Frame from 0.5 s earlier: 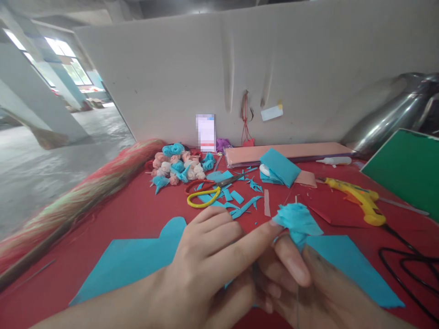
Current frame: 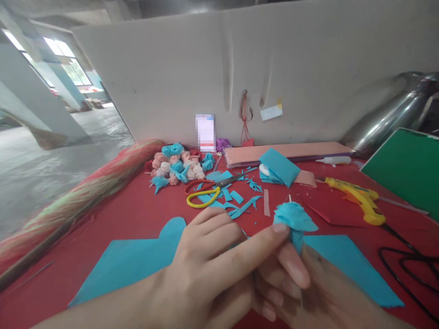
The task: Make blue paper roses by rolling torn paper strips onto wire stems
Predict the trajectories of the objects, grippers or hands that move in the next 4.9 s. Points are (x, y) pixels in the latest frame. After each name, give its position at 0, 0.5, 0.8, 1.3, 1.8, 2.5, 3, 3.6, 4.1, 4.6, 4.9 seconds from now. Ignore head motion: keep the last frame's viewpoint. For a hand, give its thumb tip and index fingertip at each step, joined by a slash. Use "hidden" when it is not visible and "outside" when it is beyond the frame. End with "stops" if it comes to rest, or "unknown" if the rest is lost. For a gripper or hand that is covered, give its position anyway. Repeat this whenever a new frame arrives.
blue paper rose on wire stem: (294, 221) (286, 222) (282, 220) (283, 220) (285, 225) (265, 237) (261, 242) (280, 284) (284, 244) (284, 241) (273, 277)
blue paper petal: hidden (230, 253) (233, 253) (235, 248) (238, 244) (235, 243) (231, 244) (232, 254) (237, 213) (245, 215) (260, 242)
left hand: (243, 257)/(284, 231) (240, 261)/(288, 246) (238, 263)/(285, 242) (233, 260)/(276, 233) (230, 232)/(261, 236) (271, 251)/(272, 283) (272, 259)/(270, 287) (265, 277)/(289, 281) (246, 216)/(238, 185) (253, 227)/(257, 227) (251, 239)/(272, 232)

